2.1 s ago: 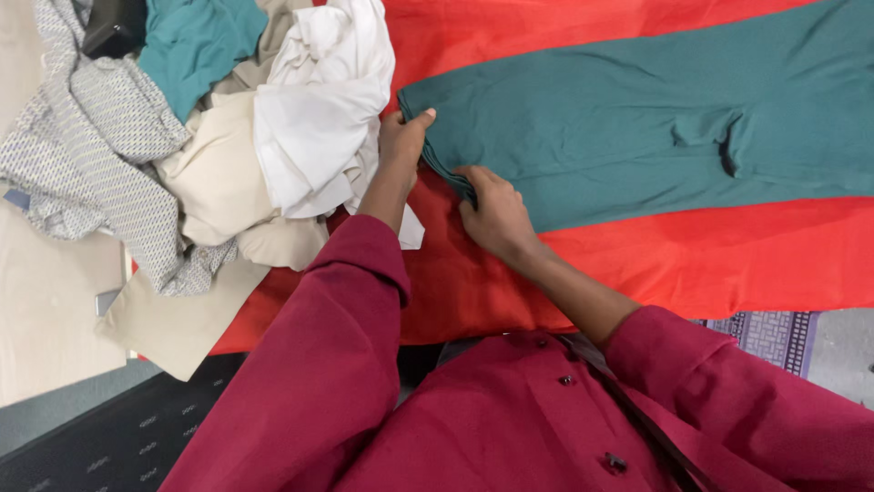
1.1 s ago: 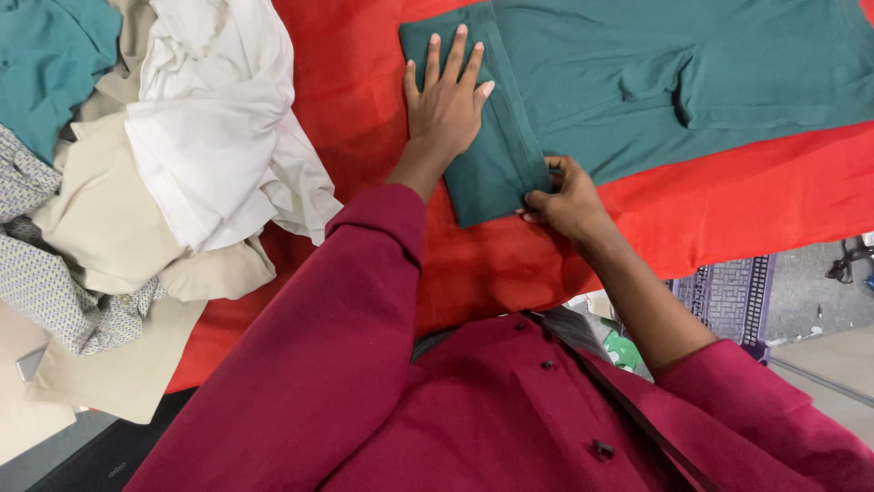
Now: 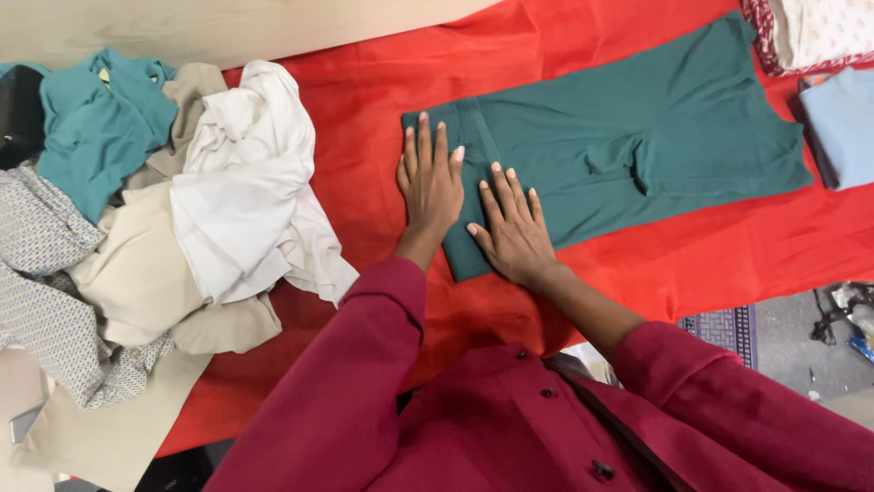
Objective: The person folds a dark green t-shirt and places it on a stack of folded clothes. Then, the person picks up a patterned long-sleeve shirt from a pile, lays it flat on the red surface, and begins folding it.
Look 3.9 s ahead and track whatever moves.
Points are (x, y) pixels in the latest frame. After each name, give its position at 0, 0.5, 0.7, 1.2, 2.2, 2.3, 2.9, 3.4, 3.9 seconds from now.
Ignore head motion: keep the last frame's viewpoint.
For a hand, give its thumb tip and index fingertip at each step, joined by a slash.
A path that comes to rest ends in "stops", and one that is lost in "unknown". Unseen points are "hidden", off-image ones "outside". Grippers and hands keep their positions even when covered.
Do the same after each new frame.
dark green t-shirt: (615, 148) (616, 145) (618, 150) (643, 176) (671, 147) (673, 145) (673, 119) (678, 127) (680, 123)
left hand: (459, 151)/(439, 124) (430, 169)/(393, 163) (428, 187)/(392, 182) (450, 192)/(438, 188) (570, 183)/(558, 157) (574, 181)/(558, 154) (567, 177)/(550, 152) (592, 170)/(568, 143) (602, 155)/(577, 126)
right hand: (472, 229)/(487, 183) (464, 232)/(471, 191) (473, 227)/(475, 190) (502, 206)/(495, 181) (599, 170)/(595, 139) (608, 168)/(605, 122) (625, 139)/(624, 104) (619, 139)/(625, 92) (617, 134)/(634, 87)

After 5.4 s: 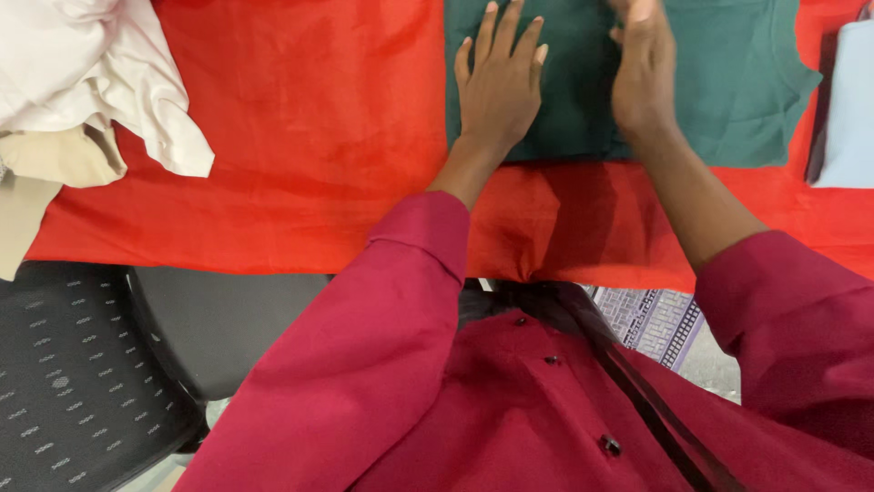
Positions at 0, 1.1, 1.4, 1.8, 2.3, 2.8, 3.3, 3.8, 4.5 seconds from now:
dark green t-shirt: (601, 68) (636, 32) (633, 43) (681, 38) (674, 38) (642, 46) (655, 1) (694, 19) outside
left hand: (542, 54)/(539, 16) (500, 41)/(491, 51) outside outside outside outside outside outside (626, 12)/(710, 24)
right hand: (649, 10)/outside (502, 112)/(517, 84) (539, 135)/(554, 112) (728, 105)/(733, 108) (847, 90)/(860, 82) (812, 74)/(861, 17) (701, 92)/(746, 26) (745, 14)/outside outside

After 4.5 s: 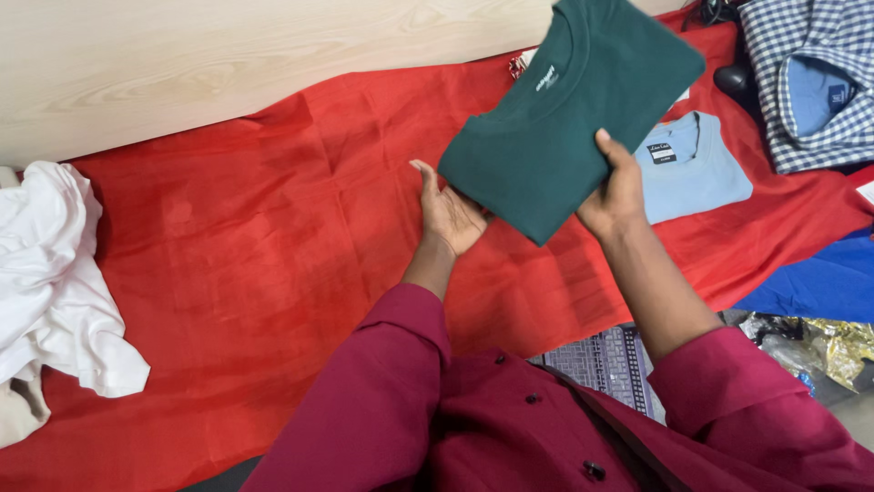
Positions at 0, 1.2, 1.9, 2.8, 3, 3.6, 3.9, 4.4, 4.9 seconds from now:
dark green t-shirt: (567, 116) (649, 160) (643, 165) stops
left hand: (419, 163)/(478, 159) (583, 145)/(577, 145) (663, 167)/(644, 127) (571, 153)/(543, 119) (505, 156)/(483, 126) (338, 240)/(322, 216) (325, 292)/(308, 263) (283, 388)/(261, 355) (178, 382)/(165, 355)
right hand: (600, 136)/(581, 128) (725, 164)/(726, 160) (681, 131)/(705, 104) (592, 136)/(609, 111) (533, 147)/(545, 122) (366, 236)/(374, 207) (366, 292)/(375, 261) (340, 366)/(358, 325) (227, 375)/(244, 329)

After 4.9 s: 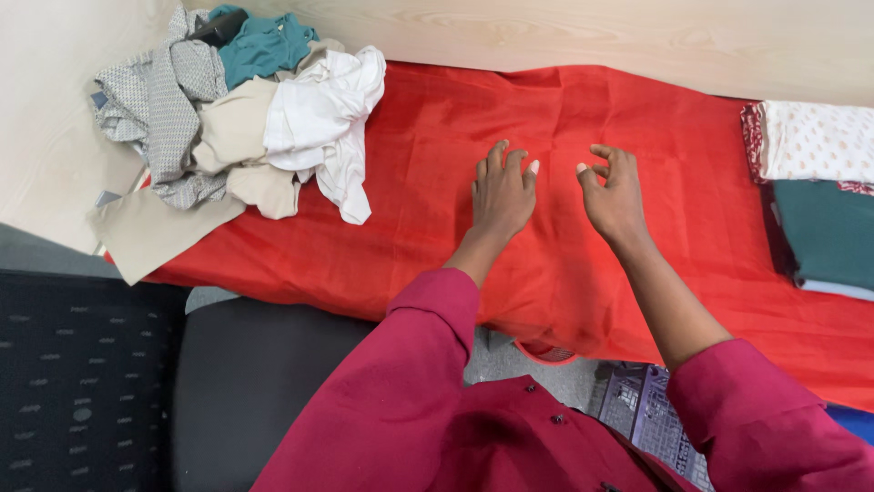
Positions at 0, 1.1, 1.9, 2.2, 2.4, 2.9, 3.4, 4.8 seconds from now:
patterned long-sleeve shirt: (164, 109) (164, 109) (164, 109) (164, 109) (164, 109) (133, 95) (168, 42) (474, 68)
left hand: (535, 166)/(521, 154) (443, 129)/(439, 120) (413, 116)/(411, 105) (315, 89)/(307, 70) (230, 75)/(160, 47) (107, 44)/(111, 58) outside (425, 92)/(427, 52)
right hand: (582, 166)/(595, 148) (477, 116)/(473, 118) (430, 105)/(428, 106) (370, 89)/(368, 91) (348, 93)/(344, 96) (336, 107)/(334, 108) (314, 86)/(318, 68) (605, 50)/(575, 19)

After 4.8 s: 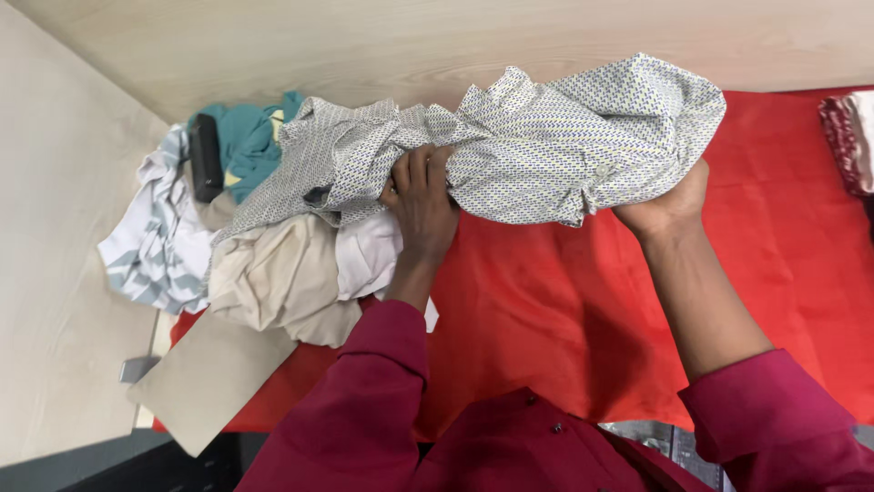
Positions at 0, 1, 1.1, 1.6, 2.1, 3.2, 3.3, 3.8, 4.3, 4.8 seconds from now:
patterned long-sleeve shirt: (505, 150) (612, 185) (614, 202) (744, 189) (777, 194) (720, 211) (712, 206) (708, 175) stops
white garment: (369, 253) (369, 253) (369, 253) (369, 253) (369, 253) (407, 208) (412, 201) (352, 190) (268, 162) (185, 184)
cream t-shirt: (280, 277) (280, 277) (280, 277) (280, 277) (280, 277) (280, 277) (280, 277) (280, 277) (205, 301) (196, 300)
khaki trousers: (330, 140) (330, 140) (330, 140) (330, 140) (330, 140) (330, 140) (330, 140) (320, 138) (309, 136) (297, 133)
teal garment: (249, 141) (249, 141) (249, 141) (249, 141) (249, 141) (249, 141) (249, 141) (249, 141) (281, 132) (315, 122)
left hand: (454, 188)/(451, 150) (718, 170)/(687, 138) (734, 192)/(710, 170) (609, 187)/(560, 168) (644, 206)/(636, 202) (460, 252)/(459, 238) (447, 241)/(444, 228) (343, 225)/(301, 190) (230, 199)/(178, 165) (242, 204)/(209, 174)
right hand: (676, 124)/(633, 92) (829, 194)/(743, 196) (767, 200)/(705, 207) outside (767, 209)/(816, 171) (581, 217)/(564, 193) (539, 224)/(521, 205) (381, 237)/(390, 208) (283, 192)/(290, 191) (218, 160)/(217, 142)

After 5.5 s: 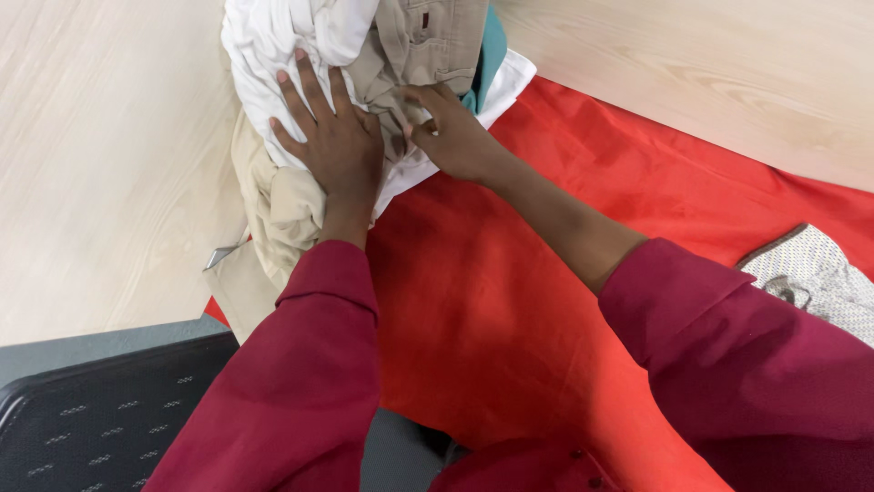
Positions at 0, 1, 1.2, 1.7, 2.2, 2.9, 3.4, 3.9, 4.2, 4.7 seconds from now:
patterned long-sleeve shirt: (813, 280) (813, 280) (813, 280) (813, 280) (813, 280) outside outside outside outside outside
white garment: (294, 61) (654, 270) stops
cream t-shirt: (280, 198) (318, 190) stops
khaki trousers: (417, 55) (404, 86) stops
teal garment: (489, 57) (457, 73) stops
left hand: (358, 114)/(334, 66) (544, 243)/(531, 199) (648, 302)/(640, 261) outside outside outside outside outside outside outside
right hand: (411, 129)/(402, 84) (576, 232)/(580, 194) (682, 290)/(683, 252) outside outside outside outside outside outside outside

